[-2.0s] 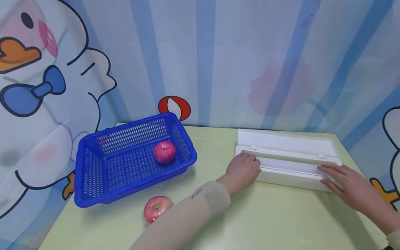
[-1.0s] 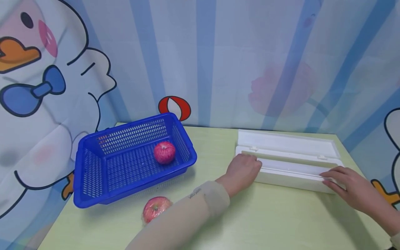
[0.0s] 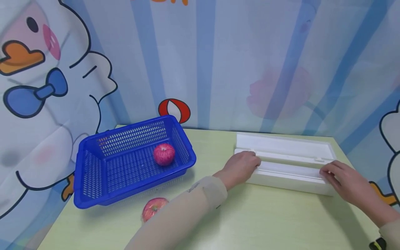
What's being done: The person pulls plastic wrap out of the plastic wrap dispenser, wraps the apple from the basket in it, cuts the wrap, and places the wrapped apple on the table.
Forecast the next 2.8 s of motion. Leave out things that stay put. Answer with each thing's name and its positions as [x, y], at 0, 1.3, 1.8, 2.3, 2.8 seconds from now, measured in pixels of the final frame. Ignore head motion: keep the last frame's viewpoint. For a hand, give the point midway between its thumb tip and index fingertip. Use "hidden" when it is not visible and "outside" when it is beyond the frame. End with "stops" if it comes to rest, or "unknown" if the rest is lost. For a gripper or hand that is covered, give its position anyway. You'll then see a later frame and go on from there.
clear plastic wrap sheet: [289, 172] [293, 158] [296, 152] [299, 146] hidden
left hand: [250, 163] [251, 142] [252, 134] [256, 123] unknown
right hand: [311, 172] [317, 153] [324, 145] [334, 133] unknown

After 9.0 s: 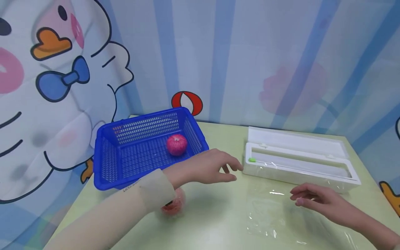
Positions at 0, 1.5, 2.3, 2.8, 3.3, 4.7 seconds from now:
pink-red striped apple: [177, 145] [177, 145] [178, 145] [178, 145] [179, 145] [199, 124]
left hand: [236, 172] [179, 138] [179, 141] [181, 142] [182, 143] [201, 127]
right hand: [287, 190] [278, 195] [284, 193] [284, 192] [283, 191] [280, 182]

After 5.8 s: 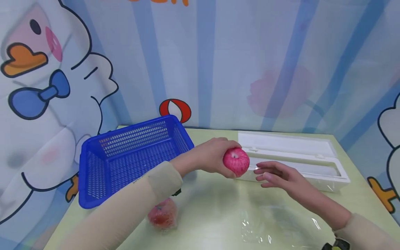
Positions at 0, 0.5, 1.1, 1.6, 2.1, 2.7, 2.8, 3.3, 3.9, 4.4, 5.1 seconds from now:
pink-red striped apple: [236, 162] [246, 167] [257, 172] [259, 171] [262, 170] [263, 171] [263, 170] [264, 172] [274, 180] [288, 196] [291, 201]
left hand: [235, 160] [245, 165] [254, 169] [255, 165] [255, 165] [258, 168] [258, 168] [258, 169] [269, 176] [282, 191] [286, 197]
right hand: [255, 167] [254, 164] [256, 166] [260, 164] [262, 163] [264, 164] [264, 164] [271, 168] [274, 177] [286, 189] [289, 194]

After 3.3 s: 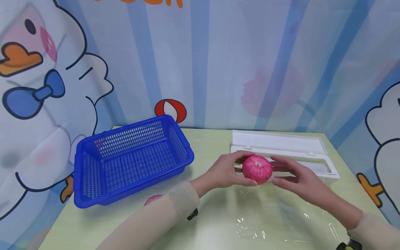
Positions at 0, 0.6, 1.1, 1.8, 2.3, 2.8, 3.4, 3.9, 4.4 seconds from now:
pink-red striped apple: [258, 169] [268, 177] [280, 192] [284, 197] stops
left hand: [252, 166] [262, 173] [275, 187] [279, 193] [276, 194] [275, 193] [255, 204] [240, 225] [234, 222]
right hand: [264, 165] [267, 173] [278, 186] [282, 190] [281, 192] [282, 192] [293, 205] [297, 228] [302, 237]

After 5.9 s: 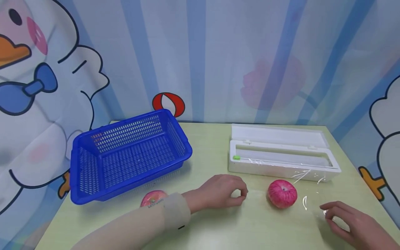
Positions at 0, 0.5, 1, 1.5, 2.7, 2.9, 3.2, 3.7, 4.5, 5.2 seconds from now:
clear plastic wrap sheet: [286, 196] [285, 190] [285, 191] [286, 192] [290, 190] [290, 190] [289, 188] [287, 186] stops
left hand: [239, 193] [240, 182] [237, 182] [241, 179] [277, 190] [278, 190] [277, 189] [277, 187] [275, 183] [275, 177]
right hand: [313, 215] [315, 201] [314, 199] [312, 198] [313, 196] [309, 190] [290, 190] [280, 187] [276, 183] [275, 178]

